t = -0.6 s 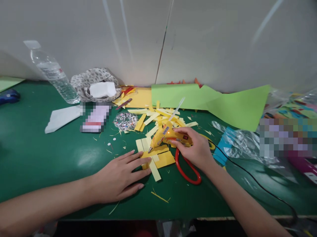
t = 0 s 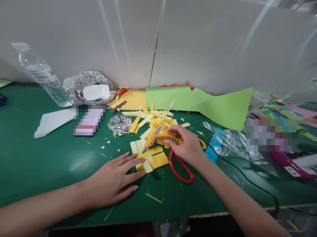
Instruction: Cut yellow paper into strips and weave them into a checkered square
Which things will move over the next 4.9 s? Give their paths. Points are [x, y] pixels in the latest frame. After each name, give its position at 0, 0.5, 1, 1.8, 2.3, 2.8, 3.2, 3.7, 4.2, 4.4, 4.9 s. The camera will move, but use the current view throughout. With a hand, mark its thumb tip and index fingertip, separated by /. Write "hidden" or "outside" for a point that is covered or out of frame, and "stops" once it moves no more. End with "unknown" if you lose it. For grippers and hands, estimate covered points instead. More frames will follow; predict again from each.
yellow hot glue gun: [159, 133] [179, 132] [178, 131] stops
woven yellow paper square: [149, 157] [149, 156] [145, 153] [145, 152] [148, 156] [149, 156] [143, 153] [140, 156] [139, 156] [138, 157] [141, 156]
left hand: [135, 184]/[146, 173] [134, 184]/[147, 172] [135, 185]/[148, 171] [136, 185]/[146, 172] [135, 185]/[147, 172] [135, 187]/[148, 173] [134, 179]/[143, 163] [131, 168]/[134, 166] [130, 165]/[137, 160] [129, 165]/[140, 151] [130, 165]/[137, 156]
right hand: [166, 138]/[168, 130] [172, 139]/[175, 134] [151, 170]/[140, 162] [146, 171]/[141, 161] [160, 139]/[156, 142] [159, 144]/[161, 144] [172, 132]/[173, 130] [155, 146]/[150, 137] [150, 154]/[143, 136] [148, 162]/[136, 141] [177, 133]/[183, 121]

